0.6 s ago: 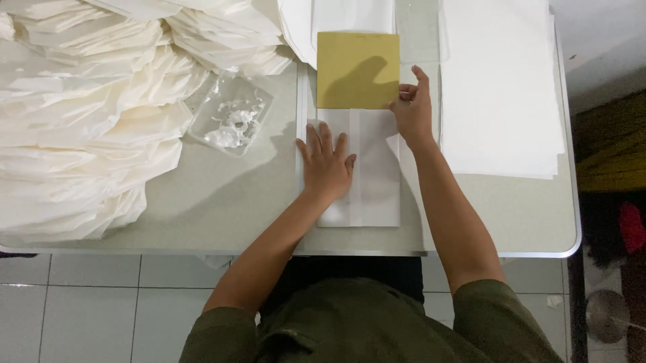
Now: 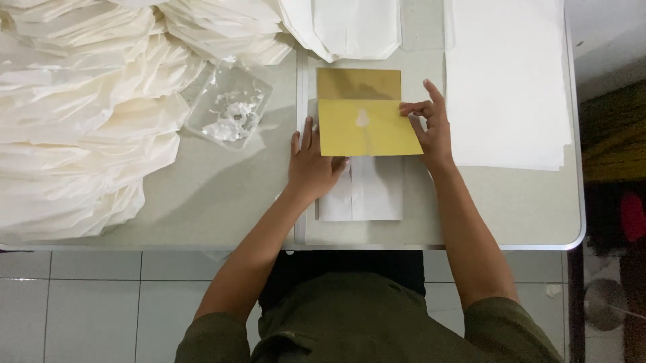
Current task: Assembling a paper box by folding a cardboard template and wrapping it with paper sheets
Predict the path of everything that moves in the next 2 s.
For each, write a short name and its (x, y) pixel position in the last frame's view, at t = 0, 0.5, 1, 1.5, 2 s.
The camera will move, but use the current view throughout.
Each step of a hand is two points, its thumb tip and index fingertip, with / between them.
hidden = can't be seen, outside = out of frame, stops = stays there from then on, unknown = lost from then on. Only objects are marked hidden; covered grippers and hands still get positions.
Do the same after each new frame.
yellow cardboard template: (365, 116) (369, 59) (368, 54) (370, 55) (371, 68)
left hand: (346, 158)/(335, 125) (362, 163)/(375, 116) (374, 160)/(389, 111) (404, 140)/(398, 108) (394, 142)/(401, 110)
right hand: (410, 113)/(426, 82) (406, 83)/(428, 41) (401, 80)/(424, 40) (401, 84)/(424, 42) (400, 91)/(419, 50)

